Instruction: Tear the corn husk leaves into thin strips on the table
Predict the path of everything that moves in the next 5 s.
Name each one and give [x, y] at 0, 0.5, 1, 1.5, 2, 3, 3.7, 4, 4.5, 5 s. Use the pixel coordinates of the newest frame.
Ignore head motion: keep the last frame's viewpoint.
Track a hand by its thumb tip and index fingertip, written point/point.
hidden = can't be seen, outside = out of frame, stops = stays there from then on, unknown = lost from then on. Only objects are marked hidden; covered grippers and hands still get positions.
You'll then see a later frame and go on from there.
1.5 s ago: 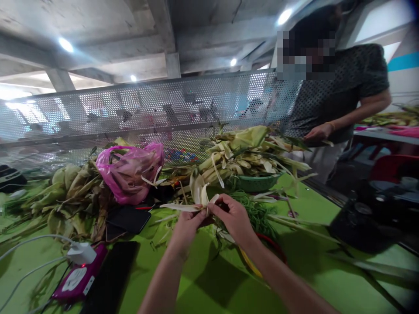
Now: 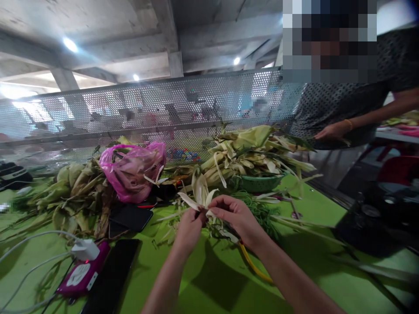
pale corn husk bunch: [204, 208] [205, 207] [202, 206] [203, 209] [202, 208] [208, 209] [206, 216] [206, 211] [207, 212] [209, 213]
left hand: [208, 210]/[208, 217] [211, 207]/[210, 215] [203, 206]/[204, 211] [209, 212]/[209, 217] [203, 207]/[203, 214] [212, 213]/[216, 224] [212, 221]/[215, 229] [209, 216]/[205, 220] [209, 215]/[206, 215] [210, 216]/[207, 214]
right hand: [211, 209]/[211, 207] [216, 201]/[212, 197] [209, 208]/[212, 210] [208, 209]/[211, 207] [208, 210]/[208, 207] [209, 209]/[212, 210] [208, 216]/[206, 217] [210, 212]/[206, 212] [215, 210]/[214, 215] [219, 211]/[217, 216]

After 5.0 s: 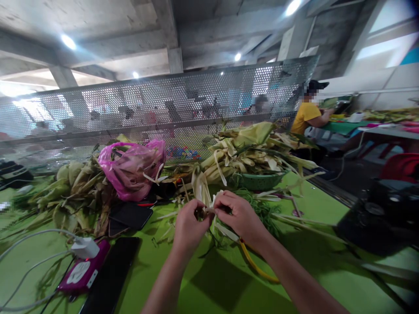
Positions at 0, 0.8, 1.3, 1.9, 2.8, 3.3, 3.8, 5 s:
pale corn husk bunch: [209, 211] [209, 211] [210, 209] [210, 207] [210, 203] [208, 200] [210, 200] [215, 207]
left hand: [210, 214]/[206, 212] [210, 214]/[208, 212] [204, 209]/[205, 208] [206, 207]/[205, 208] [209, 206]/[207, 207] [211, 206]/[204, 207] [213, 210]/[213, 205] [212, 212]/[219, 206]
right hand: [219, 209]/[217, 214] [218, 209]/[217, 214] [219, 207]/[219, 212] [218, 204]/[212, 200] [219, 199]/[218, 198] [208, 204]/[207, 201] [210, 201]/[209, 201] [219, 197]/[218, 198]

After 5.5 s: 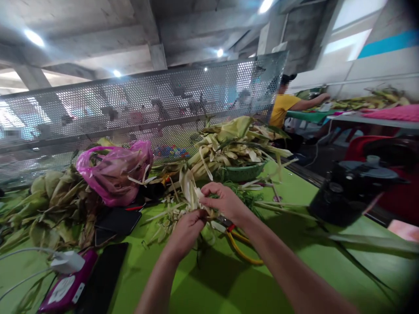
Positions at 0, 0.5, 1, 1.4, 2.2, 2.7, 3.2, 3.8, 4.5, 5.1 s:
pale corn husk bunch: [198, 205] [199, 203] [191, 198] [183, 199] [175, 201] [189, 200] [186, 202] [194, 203] [186, 200] [180, 202]
left hand: [208, 220]/[216, 221] [202, 207]/[203, 209] [195, 204]/[197, 203] [181, 195]/[185, 195] [172, 192]/[177, 195] [187, 197]/[193, 201] [188, 197]/[191, 206] [203, 203]/[205, 214] [182, 195]/[188, 204] [178, 196]/[184, 199]
right hand: [200, 201]/[203, 201] [202, 192]/[202, 195] [199, 197]/[202, 200] [197, 198]/[198, 195] [188, 215]/[195, 220] [197, 194]/[199, 198] [206, 188]/[210, 177] [201, 194]/[202, 199] [199, 198]/[200, 197] [191, 209]/[193, 215]

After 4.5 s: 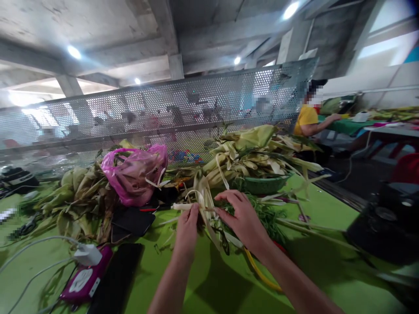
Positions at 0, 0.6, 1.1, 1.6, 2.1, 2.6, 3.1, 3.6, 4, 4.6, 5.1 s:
pale corn husk bunch: [202, 209] [196, 210] [207, 208] [206, 207] [206, 209] [216, 214] [205, 207] stops
left hand: [199, 203]/[204, 213] [195, 204]/[200, 207] [205, 208]/[209, 210] [209, 211]/[212, 211] [207, 210]/[205, 216] [223, 217]/[222, 217] [202, 205]/[206, 200] [184, 198]/[190, 194] [212, 209]/[216, 207] [214, 210]/[216, 210] [210, 207]/[210, 207]
right hand: [217, 208]/[218, 207] [208, 219]/[210, 226] [214, 213]/[217, 215] [217, 216]/[216, 220] [215, 212]/[214, 215] [219, 211]/[219, 211] [219, 207]/[216, 206] [217, 206]/[216, 206] [214, 210]/[211, 207] stops

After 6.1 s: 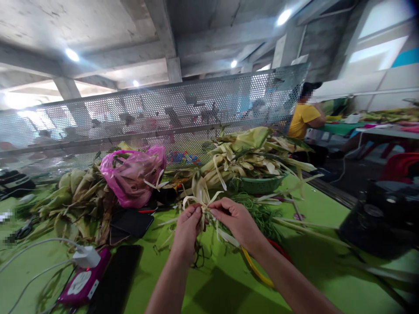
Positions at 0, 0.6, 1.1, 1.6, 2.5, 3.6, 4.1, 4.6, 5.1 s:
pale corn husk bunch: [204, 208] [206, 208] [211, 210] [210, 211] [212, 211] [207, 210] [206, 211] [207, 213] [210, 213]
left hand: [204, 207]/[206, 208] [210, 210]/[211, 209] [214, 213]/[218, 214] [214, 215]/[215, 216] [215, 212]/[213, 221] [209, 211]/[210, 216] [208, 211]/[210, 214] [207, 210]/[208, 214] [218, 219]/[216, 217]
right hand: [211, 210]/[208, 209] [210, 207]/[209, 208] [215, 203]/[216, 206] [213, 213]/[214, 211] [214, 209]/[215, 211] [214, 208]/[211, 206] [212, 212]/[209, 212] [211, 210]/[208, 211] [213, 210]/[214, 210]

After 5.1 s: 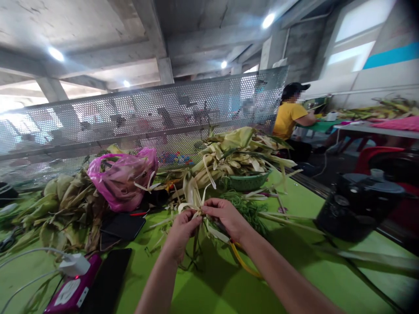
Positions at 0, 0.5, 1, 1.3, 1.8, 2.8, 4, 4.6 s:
pale corn husk bunch: [198, 211] [199, 212] [195, 211] [194, 210] [190, 210] [183, 212] [193, 209] [198, 212]
left hand: [206, 216]/[205, 215] [203, 213]/[203, 219] [195, 209]/[195, 217] [193, 207]/[193, 214] [190, 206]/[192, 210] [185, 204]/[187, 206] [193, 207]/[191, 210] [202, 219]/[201, 221]
right hand: [201, 208]/[202, 209] [200, 208]/[201, 210] [199, 211]/[199, 207] [201, 209]/[201, 205] [200, 211]/[197, 209] [192, 230]/[181, 225] [200, 214]/[199, 209] [201, 210]/[200, 201]

